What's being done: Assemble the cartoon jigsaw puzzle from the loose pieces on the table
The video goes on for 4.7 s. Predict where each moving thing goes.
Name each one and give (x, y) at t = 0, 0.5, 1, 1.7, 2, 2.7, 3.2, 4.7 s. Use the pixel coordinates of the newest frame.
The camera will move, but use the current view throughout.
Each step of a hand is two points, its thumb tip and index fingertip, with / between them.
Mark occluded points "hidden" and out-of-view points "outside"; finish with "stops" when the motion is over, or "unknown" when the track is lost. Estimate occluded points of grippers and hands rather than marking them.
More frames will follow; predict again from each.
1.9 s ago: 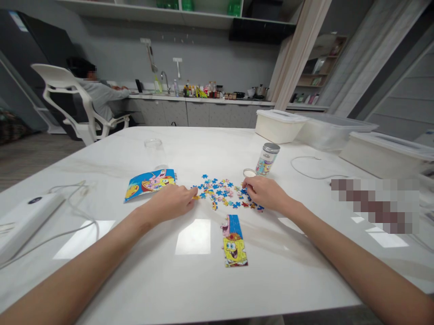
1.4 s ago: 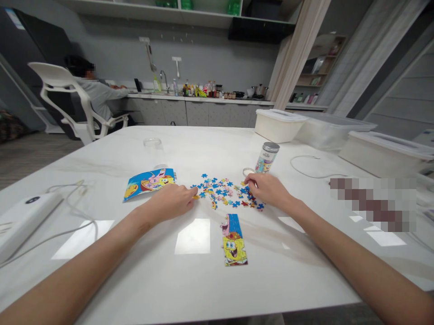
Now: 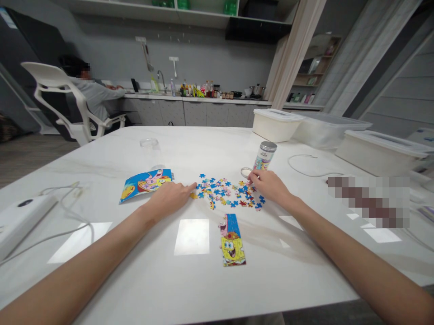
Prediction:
pink cartoon-face puzzle piece: hidden hidden hidden hidden hidden (237, 195) (223, 200) (222, 219)
left hand: (182, 191)/(192, 186) (180, 186)/(180, 187) (186, 191)/(184, 195) (190, 193)/(186, 194) (190, 193)/(186, 194) (190, 193)/(186, 193) (204, 201)/(203, 196) (211, 237)/(223, 238)
right hand: (253, 176)/(250, 184) (253, 176)/(253, 183) (239, 197)/(233, 194) (237, 197)/(238, 195) (244, 194)/(235, 193) (247, 200)/(237, 199) (230, 201)/(221, 202) (225, 215)/(220, 217)

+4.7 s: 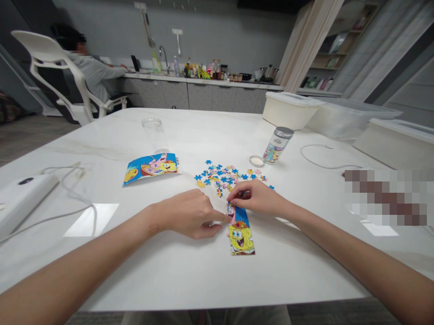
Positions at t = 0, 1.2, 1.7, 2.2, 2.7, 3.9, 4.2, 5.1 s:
left hand: (218, 225)/(230, 226) (216, 226)/(230, 224) (218, 227)/(233, 225) (218, 218)/(229, 212) (217, 218)/(226, 215) (218, 219)/(230, 215) (216, 218)/(228, 211) (218, 211)/(221, 189)
right hand: (232, 203)/(227, 205) (243, 196)/(231, 203) (243, 196)/(230, 199) (246, 188)/(236, 189) (245, 188)/(236, 191) (260, 170)/(251, 171) (265, 168)/(261, 172) (259, 175)/(257, 177)

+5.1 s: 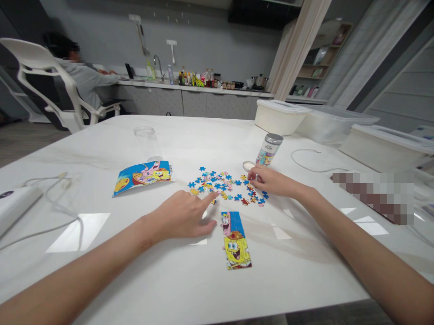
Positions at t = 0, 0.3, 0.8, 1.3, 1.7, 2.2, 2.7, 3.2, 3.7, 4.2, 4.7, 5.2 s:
blue puzzle piece: hidden hidden hidden (198, 183) (193, 185) (198, 191) (214, 190) (223, 194) (223, 198) (224, 196) (221, 198) (219, 203)
left hand: (212, 219)/(215, 196) (211, 210)/(200, 196) (208, 199)/(193, 187) (200, 188)/(194, 184) (195, 186)/(195, 185) (200, 194)/(197, 196) (216, 190)/(214, 196) (223, 197)/(218, 202) (223, 200)/(219, 204) (224, 199)/(216, 201) (219, 198)/(214, 202) (218, 200)/(215, 203)
right hand: (252, 181)/(250, 182) (252, 172)/(255, 182) (261, 171)/(255, 180) (257, 169)/(257, 181) (257, 171)/(258, 182) (257, 171)/(258, 182) (235, 184)/(231, 197) (223, 200)/(227, 202) (225, 200)/(229, 204) (224, 199)/(228, 205) (222, 202)/(225, 202) (220, 211)/(224, 212)

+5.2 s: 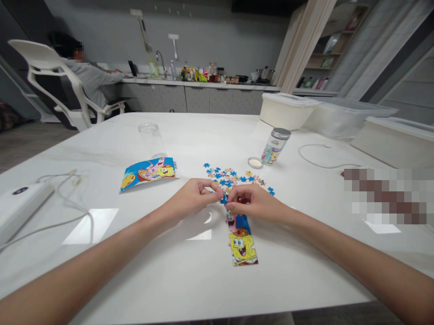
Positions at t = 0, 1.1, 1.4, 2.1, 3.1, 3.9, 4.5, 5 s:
blue puzzle piece: hidden hidden hidden hidden (239, 186) (232, 187) (229, 200) (227, 203)
left hand: (223, 197)/(220, 200) (188, 179)/(185, 180) (191, 180)/(185, 183) (204, 182)/(195, 182) (203, 187)/(198, 186) (216, 196)/(214, 187) (228, 209)/(222, 198) (225, 206)/(225, 198)
right hand: (225, 208)/(230, 209) (242, 182)/(242, 185) (245, 182)/(242, 178) (249, 181)/(241, 181) (243, 189)/(237, 189) (235, 192)/(230, 189) (228, 202)/(229, 197) (230, 205)/(228, 196)

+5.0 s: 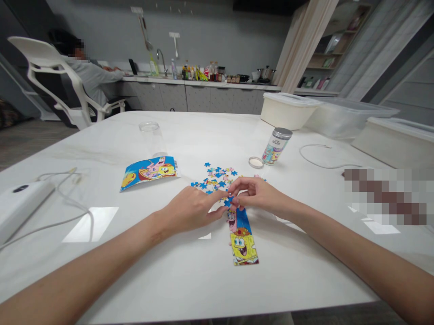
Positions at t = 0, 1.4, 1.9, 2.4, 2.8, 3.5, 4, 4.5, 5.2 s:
left hand: (225, 206)/(226, 197) (225, 208)/(210, 211) (209, 214)/(200, 223) (210, 217)/(199, 225) (209, 216)/(198, 225) (209, 195)/(201, 203) (201, 188)/(194, 193) (200, 187)/(191, 194) (220, 205)/(219, 200)
right hand: (231, 204)/(229, 195) (263, 165)/(256, 166) (256, 172)/(251, 174) (252, 176)/(249, 179) (251, 177)/(249, 180) (248, 180)/(247, 182) (247, 178)/(247, 181) (247, 179)/(247, 180) (240, 207)/(236, 208)

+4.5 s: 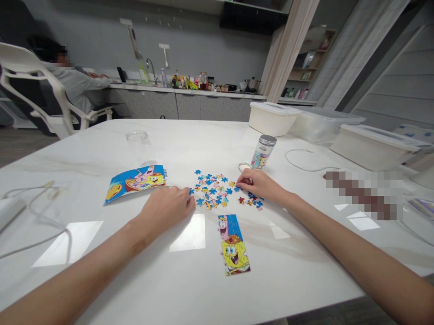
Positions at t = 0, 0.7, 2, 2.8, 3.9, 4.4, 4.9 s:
partly assembled SpongeBob puzzle section: (233, 244) (233, 244) (233, 244) (246, 246) stops
left hand: (190, 195)/(182, 203) (211, 214)/(210, 208) (217, 243)/(226, 236) (230, 284)/(250, 243) (214, 208)/(211, 207) stops
right hand: (237, 185)/(238, 187) (231, 214)/(227, 215) (238, 190)/(234, 191) (240, 183)/(237, 184) (222, 213)/(213, 206) (221, 211)/(216, 210) (222, 209)/(215, 210)

